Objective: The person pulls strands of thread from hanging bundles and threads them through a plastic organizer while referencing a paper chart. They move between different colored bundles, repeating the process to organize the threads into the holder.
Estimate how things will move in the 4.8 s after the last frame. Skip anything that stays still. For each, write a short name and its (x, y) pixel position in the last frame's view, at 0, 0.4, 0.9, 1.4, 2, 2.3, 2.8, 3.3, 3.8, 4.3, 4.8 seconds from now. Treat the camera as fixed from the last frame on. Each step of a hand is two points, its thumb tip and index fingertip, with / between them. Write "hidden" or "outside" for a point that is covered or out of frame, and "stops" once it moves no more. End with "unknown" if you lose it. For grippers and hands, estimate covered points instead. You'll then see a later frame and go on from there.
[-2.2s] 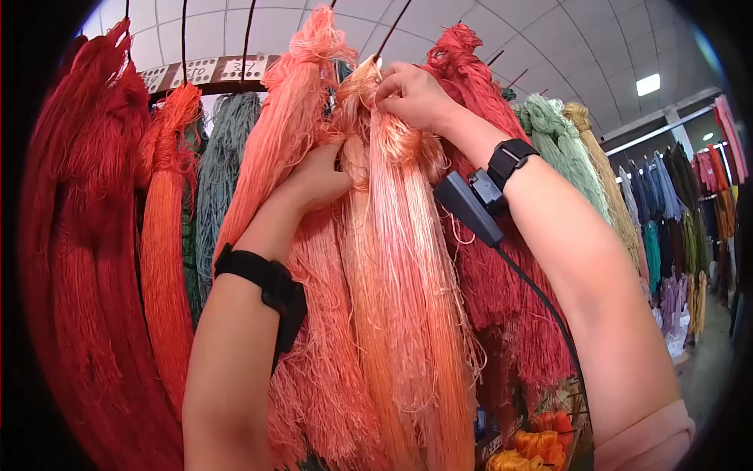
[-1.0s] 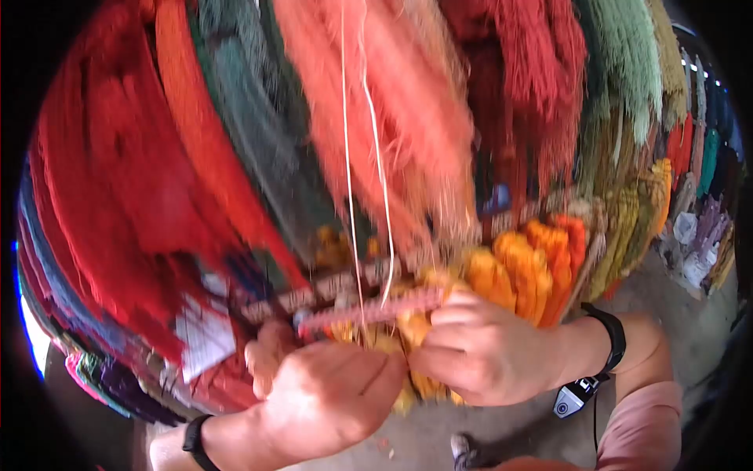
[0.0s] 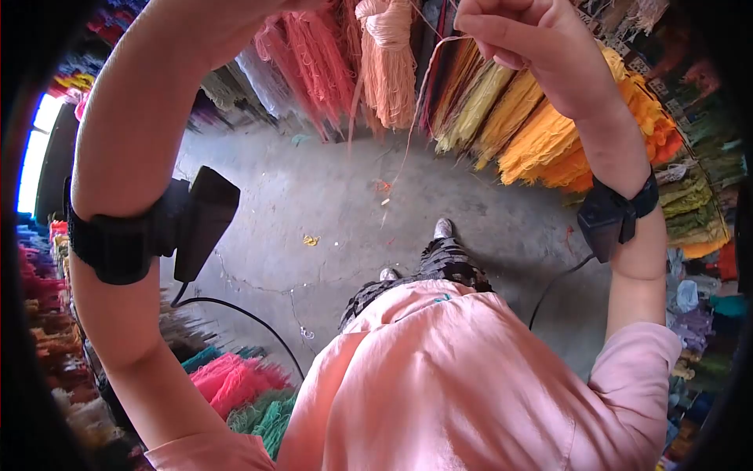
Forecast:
pale peach thread strand: (426, 73) (487, 51) (555, 92) (547, 67) (538, 46) (537, 47) (540, 53) (546, 45) (470, 81) (443, 150) hidden
pink perforated thread organizer: (533, 8) (533, 8) (533, 8) (533, 8) (524, 6) (521, 10) (522, 5) (524, 5) (523, 6) outside outside
left hand: outside outside (604, 40)/(601, 36) (587, 26)/(587, 16) (538, 14)/(539, 13) (535, 10)/(540, 9) (540, 13)/(540, 11) (562, 16)/(548, 2) (449, 102)/(462, 104) (358, 206)/(359, 205) (285, 91)/(288, 89)
right hand: (475, 29)/(471, 31) (550, 57)/(547, 62) (618, 60)/(605, 47) (600, 18)/(579, 1) outside (545, 0)/(545, 1) (558, 7)/(562, 13) (583, 18)/(580, 21) (581, 26)/(564, 16) (596, 18)/(584, 9) (356, 55)/(350, 49)

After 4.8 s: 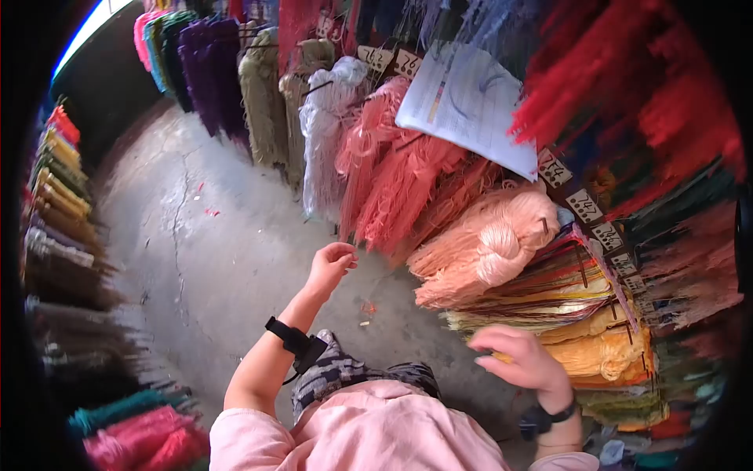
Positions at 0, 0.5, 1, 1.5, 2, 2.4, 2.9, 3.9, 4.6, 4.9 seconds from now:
shiny pink thread bundle: hidden hidden (372, 219) (385, 221) (398, 223) (388, 220) (378, 174) (399, 183) (371, 170) (378, 173)
left hand: (352, 255)/(355, 251) (384, 179)/(375, 149) (428, 220)/(437, 205) (432, 193)/(428, 177) (443, 236)/(450, 225) (409, 217)/(415, 212) (350, 191)/(352, 185) (374, 206)/(378, 201) (359, 164)/(368, 168) (363, 171)/(372, 174)
right hand: (482, 362)/(479, 346) (377, 192)/(374, 175) (415, 179)/(423, 170) (412, 181)/(414, 173) (425, 180)/(431, 179) (431, 179)/(431, 175) (404, 161)/(399, 158) (412, 161)/(400, 162) (435, 167)/(431, 167) (440, 173)/(435, 171)

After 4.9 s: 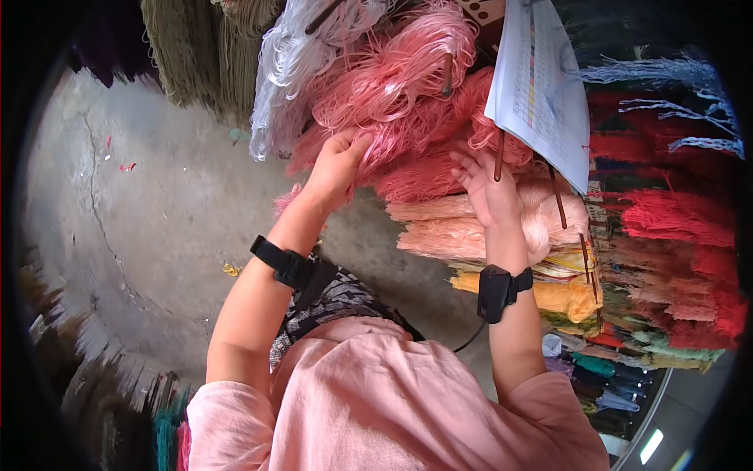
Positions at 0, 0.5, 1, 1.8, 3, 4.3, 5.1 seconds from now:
shiny pink thread bundle: (394, 139) (365, 133) (392, 160) hidden hidden hidden (421, 137)
left hand: (372, 136)/(383, 137) (358, 124)/(367, 125) (412, 157)/(411, 124) (392, 118)/(406, 123) (429, 121)/(412, 72) (360, 206)/(370, 202) (402, 141)/(410, 137)
right hand: (482, 152)/(472, 144) (452, 179)/(438, 173) (438, 162)/(468, 128) (451, 154)/(459, 140) (424, 172)/(420, 168) (437, 162)/(459, 137) (466, 153)/(459, 136)

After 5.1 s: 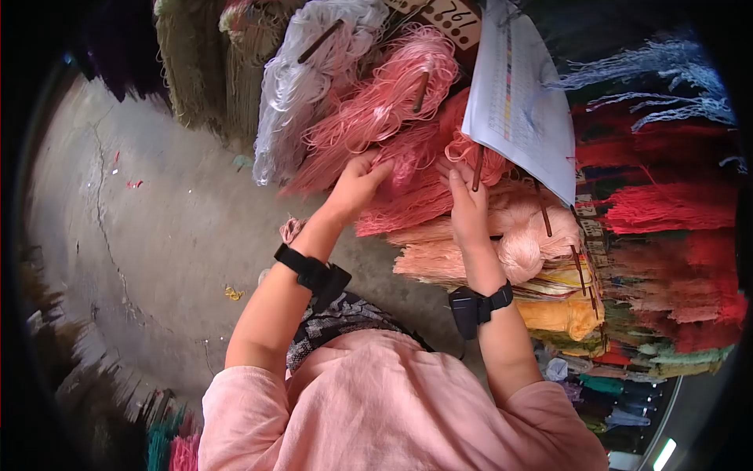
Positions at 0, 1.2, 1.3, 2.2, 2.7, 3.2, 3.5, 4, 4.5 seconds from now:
shiny pink thread bundle: (409, 159) (451, 197) (455, 196) (418, 193) (411, 186) (416, 172) (429, 165) stops
left hand: (391, 163)/(400, 160) (441, 237)/(445, 226) (442, 238)/(447, 224) (394, 209)/(408, 204) (384, 206)/(401, 205) (409, 210)/(409, 202) (424, 190)/(423, 187) (401, 183)/(404, 183) (398, 180)/(400, 182)
right hand: (452, 172)/(446, 157) (470, 166)/(452, 163) (471, 167)/(453, 163) (450, 184)/(437, 162) (444, 160)/(430, 149) (445, 163)/(440, 154) (442, 166)/(439, 160) (437, 164)/(435, 155) (434, 165)/(438, 148)

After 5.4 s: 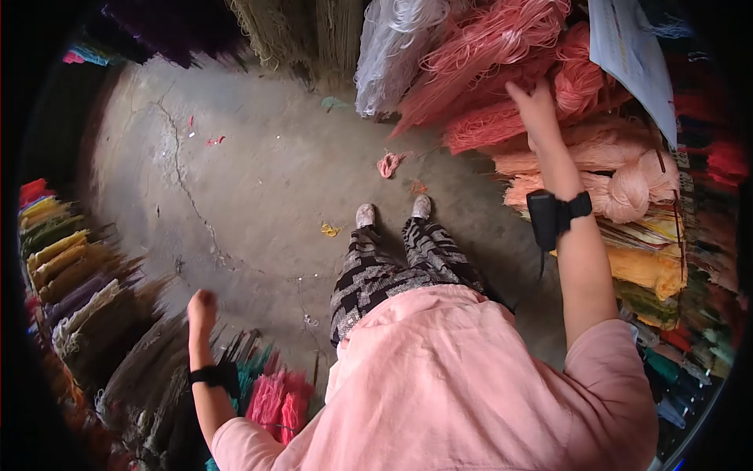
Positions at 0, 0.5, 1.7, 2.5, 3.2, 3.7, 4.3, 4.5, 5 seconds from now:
pink perforated thread organizer: hidden hidden (707, 303) (697, 248) (686, 229) (690, 233) (679, 217) stops
pink thread strand: (490, 108) (467, 112) (645, 269) (673, 238) (662, 218) (665, 238) (576, 227) (514, 254) hidden
left hand: (213, 299)/(212, 300) (541, 198)/(539, 180) (680, 318)/(678, 313) (680, 273)/(683, 260) (683, 245)/(682, 241) (688, 267)/(691, 257) (561, 274)/(558, 281) (471, 277)/(462, 272) (634, 86)/(619, 51)
right hand: (511, 89)/(525, 74) (602, 190)/(576, 152) (678, 323)/(677, 318) (700, 265)/(699, 262) (692, 247)/(690, 243) (693, 269)/(691, 268) (686, 262)/(688, 252) (693, 267)/(694, 253) (684, 302)/(687, 294)

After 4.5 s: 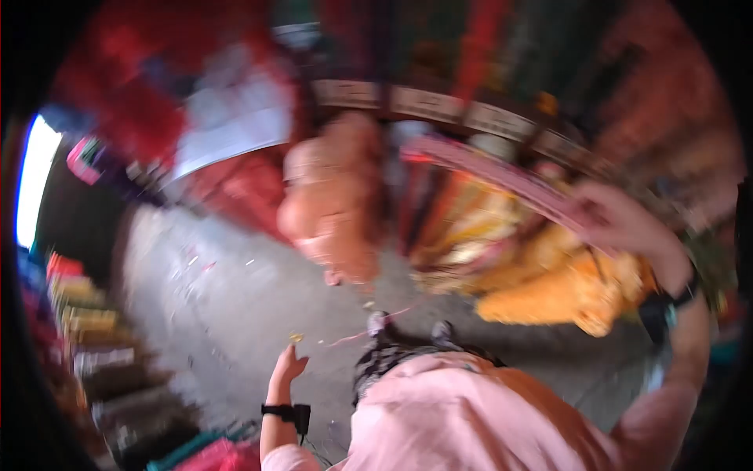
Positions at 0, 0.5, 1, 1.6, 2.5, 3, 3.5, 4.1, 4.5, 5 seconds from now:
white paper color chart: (235, 124) (235, 124) (233, 113) (200, 181) (202, 174) (206, 171) (201, 173) (205, 170) (205, 168) (211, 158)
left hand: (306, 352)/(302, 348) (162, 184)/(160, 173) (165, 167)/(167, 158) (177, 287)/(176, 282) (181, 269)/(178, 225) (173, 265)/(174, 228) (166, 268)/(168, 236) (165, 263)/(166, 232) (162, 262)/(165, 232) (157, 241)/(161, 226)
right hand: (585, 238)/(572, 211) (534, 334)/(532, 313) (310, 332)/(308, 318) (226, 255)/(228, 243) (182, 245)/(172, 235) (180, 247)/(176, 230) (171, 254)/(168, 242) (166, 256)/(164, 237) (169, 254)/(168, 235) (188, 233)/(190, 213)

